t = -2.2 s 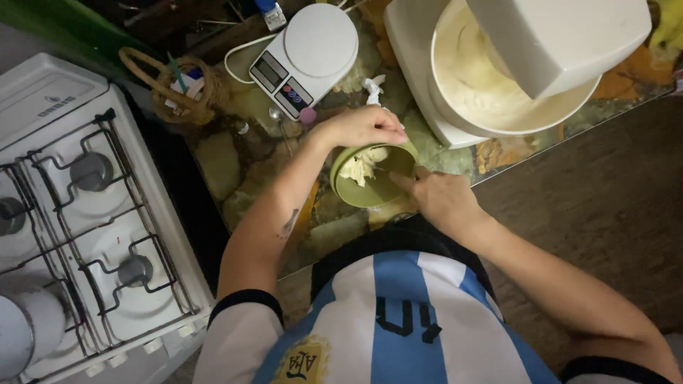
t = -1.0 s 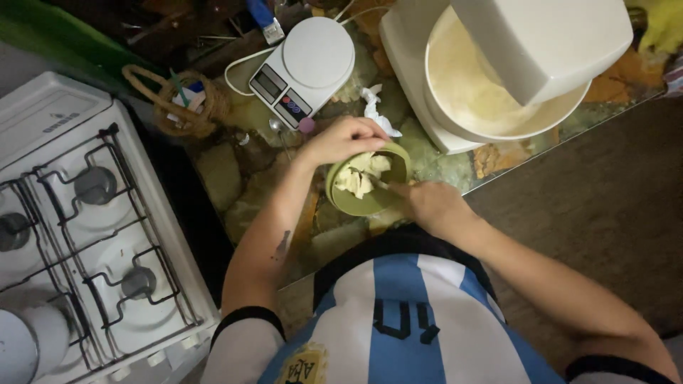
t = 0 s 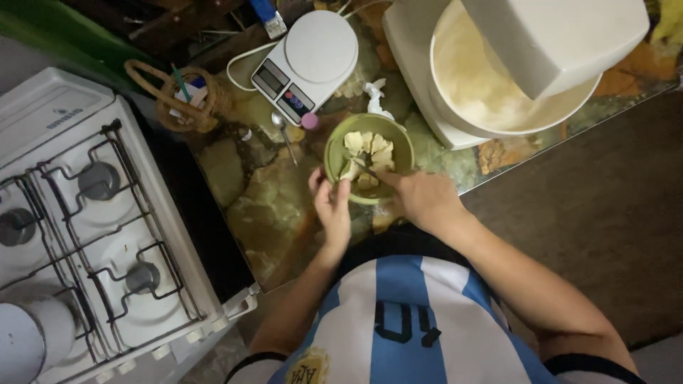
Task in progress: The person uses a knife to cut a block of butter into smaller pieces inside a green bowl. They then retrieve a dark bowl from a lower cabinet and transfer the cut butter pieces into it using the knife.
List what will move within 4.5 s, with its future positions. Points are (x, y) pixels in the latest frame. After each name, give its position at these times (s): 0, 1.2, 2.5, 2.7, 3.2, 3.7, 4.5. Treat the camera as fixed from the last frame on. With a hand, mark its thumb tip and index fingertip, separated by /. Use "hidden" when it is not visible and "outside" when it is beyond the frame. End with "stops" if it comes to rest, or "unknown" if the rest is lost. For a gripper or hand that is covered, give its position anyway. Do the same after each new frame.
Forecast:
green plastic bowl: (368, 158) (381, 173) (380, 171) (379, 171) (374, 165) (344, 147) (368, 163)
black-handled knife: (378, 176) (388, 191) (398, 186) (400, 186) (401, 182) (395, 184) (371, 187)
pale yellow butter pieces: (366, 157) (378, 164) (375, 162) (374, 162) (369, 157) (345, 145) (362, 154)
left hand: (347, 180)/(341, 172) (359, 180)/(354, 175) (359, 177)/(349, 188) (357, 176)/(352, 185) (349, 171)/(343, 172) (317, 155)/(309, 136) (345, 169)/(342, 165)
right hand: (398, 197)/(380, 178) (412, 209)/(387, 188) (417, 204)/(401, 187) (421, 204)/(406, 187) (423, 202)/(409, 185) (418, 203)/(399, 181) (394, 213)/(379, 191)

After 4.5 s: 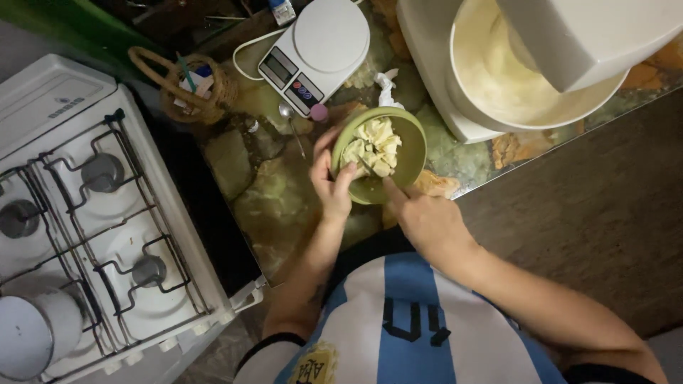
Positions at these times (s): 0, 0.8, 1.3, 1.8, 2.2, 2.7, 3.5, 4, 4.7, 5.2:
green plastic bowl: (379, 156) (383, 164) (385, 166) (391, 168) (391, 170) (388, 166) (389, 166) (389, 163) (389, 155) (392, 153)
black-handled knife: (380, 180) (379, 182) (385, 185) (386, 196) (390, 196) (419, 171) (408, 173) (424, 161) (423, 172) (393, 185)
pale yellow butter pieces: (372, 147) (381, 155) (382, 158) (388, 162) (387, 163) (383, 162) (379, 169) (381, 164) (383, 157) (388, 154)
left hand: (355, 162)/(351, 158) (359, 172)/(354, 164) (362, 174)/(357, 178) (372, 177)/(362, 189) (371, 180)/(359, 191) (364, 169)/(351, 178) (367, 168)/(351, 180) (365, 170)/(351, 178) (375, 165)/(357, 180) (378, 168)/(362, 184)
right hand: (403, 208)/(388, 185) (393, 212)/(384, 187) (397, 208)/(382, 192) (395, 218)/(385, 208) (404, 206)/(387, 197) (438, 187)/(427, 177) (432, 187)/(413, 173) (444, 181)/(434, 166) (453, 204)/(428, 179) (422, 220)/(402, 191)

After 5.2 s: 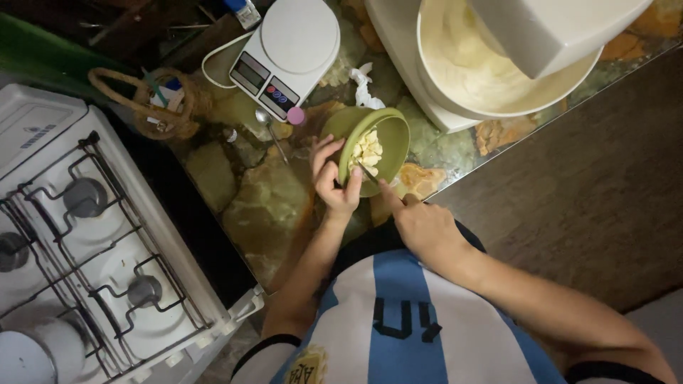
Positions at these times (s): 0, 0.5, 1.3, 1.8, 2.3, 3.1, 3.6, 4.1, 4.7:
black-handled knife: (377, 181) (383, 184) (383, 159) (378, 191) (406, 179) (383, 184) (387, 190) (386, 187) (389, 177)
left hand: (358, 168)/(345, 184) (373, 177)/(356, 190) (340, 170)/(330, 179) (349, 172)/(334, 184) (340, 173)/(328, 184) (342, 180)/(332, 187) (347, 177)/(341, 183) (349, 175)/(337, 187) (341, 169)/(335, 171)
right hand: (410, 214)/(387, 186) (403, 212)/(400, 209) (416, 191)/(396, 169) (396, 206)/(376, 190) (439, 200)/(415, 175) (420, 214)/(393, 187) (414, 211)/(392, 190) (404, 205)/(378, 188) (419, 198)/(400, 186)

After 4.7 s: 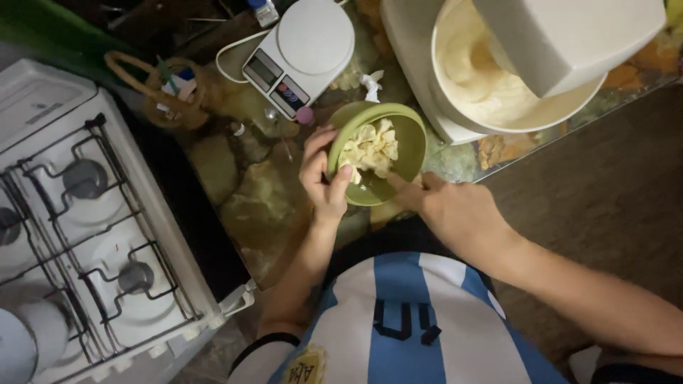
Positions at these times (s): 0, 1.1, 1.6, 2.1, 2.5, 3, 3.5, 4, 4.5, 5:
green plastic bowl: (376, 154) (332, 143) (301, 149) (265, 198) (288, 214) (310, 198) (299, 186) (299, 186) hidden hidden
black-handled knife: (395, 179) (409, 155) (403, 144) (403, 116) (371, 131) (377, 152) (388, 160) (388, 160) hidden hidden
pale yellow butter pieces: (369, 148) (344, 147) (318, 146) (282, 190) (301, 205) (323, 189) (303, 176) hidden hidden hidden
left hand: (350, 167)/(343, 169) (293, 141)/(285, 140) (262, 159)/(260, 158) (225, 198)/(230, 194) (250, 220)/(249, 212) (276, 203)/(267, 201) (265, 202)/(256, 203) (426, 238)/(422, 238) outside outside
right hand: (423, 202)/(405, 190) (415, 182)/(429, 170) (389, 162)/(406, 168) (394, 132)/(398, 135) (387, 146)/(394, 141) (392, 169)/(390, 150) (461, 205)/(464, 185) (666, 263)/(660, 270) outside outside

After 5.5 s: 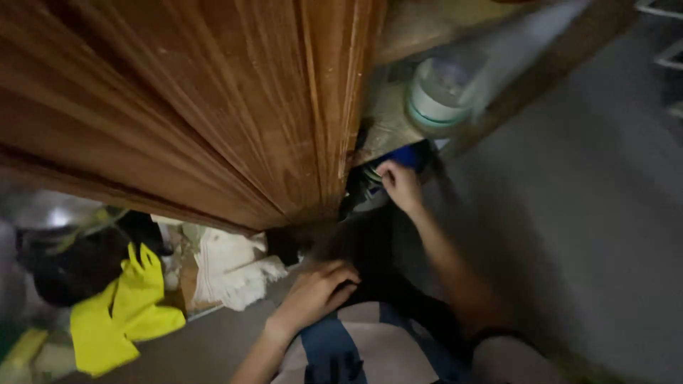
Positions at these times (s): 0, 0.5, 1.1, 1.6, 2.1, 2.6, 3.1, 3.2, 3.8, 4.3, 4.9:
dark gray bowl: hidden hidden hidden hidden hidden hidden hidden hidden hidden (401, 231) (365, 234)
dark gray bowl: hidden hidden hidden hidden hidden hidden hidden hidden hidden (405, 237) (374, 246)
left hand: (354, 288)/(358, 283) (391, 226)/(390, 218) (400, 203)/(391, 207) (394, 202)/(385, 204) (376, 146)/(373, 137) (379, 135)/(380, 143) (377, 134)/(376, 123) (379, 131)/(375, 125) (376, 147)/(372, 135) (393, 241)/(400, 225) (349, 247)/(331, 228)
right hand: (385, 173)/(379, 173) (360, 139)/(361, 123) (360, 141)/(360, 129) (360, 138)/(365, 138) (369, 110)/(368, 102) (369, 94)/(369, 84) (369, 90)/(369, 79) (371, 96)/(372, 86) (370, 94)/(377, 80) (364, 130)/(364, 122) (398, 225)/(384, 223)

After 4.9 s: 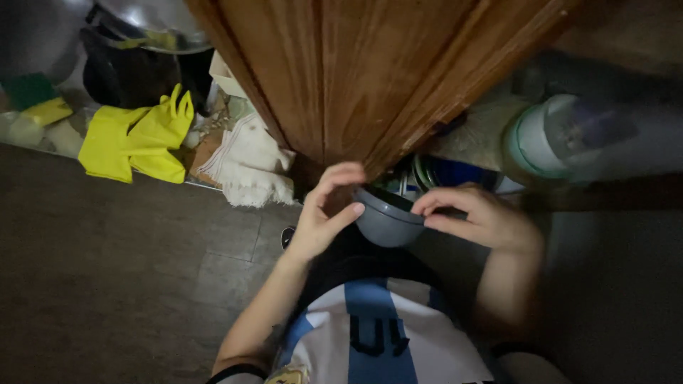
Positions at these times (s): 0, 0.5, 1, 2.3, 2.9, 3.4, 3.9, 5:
dark gray bowl: (387, 207) (359, 247) (510, 279) hidden hidden (164, 220) outside outside
dark gray bowl: (387, 224) (359, 252) (360, 223) hidden hidden hidden hidden hidden
left hand: (364, 208)/(361, 179) (316, 210)/(365, 186) (313, 206)/(368, 187) (534, 67)/(530, 66) unknown
right hand: (426, 222)/(412, 210) (383, 295)/(371, 295) (567, 272)/(527, 275) (398, 106)/(391, 86) unknown

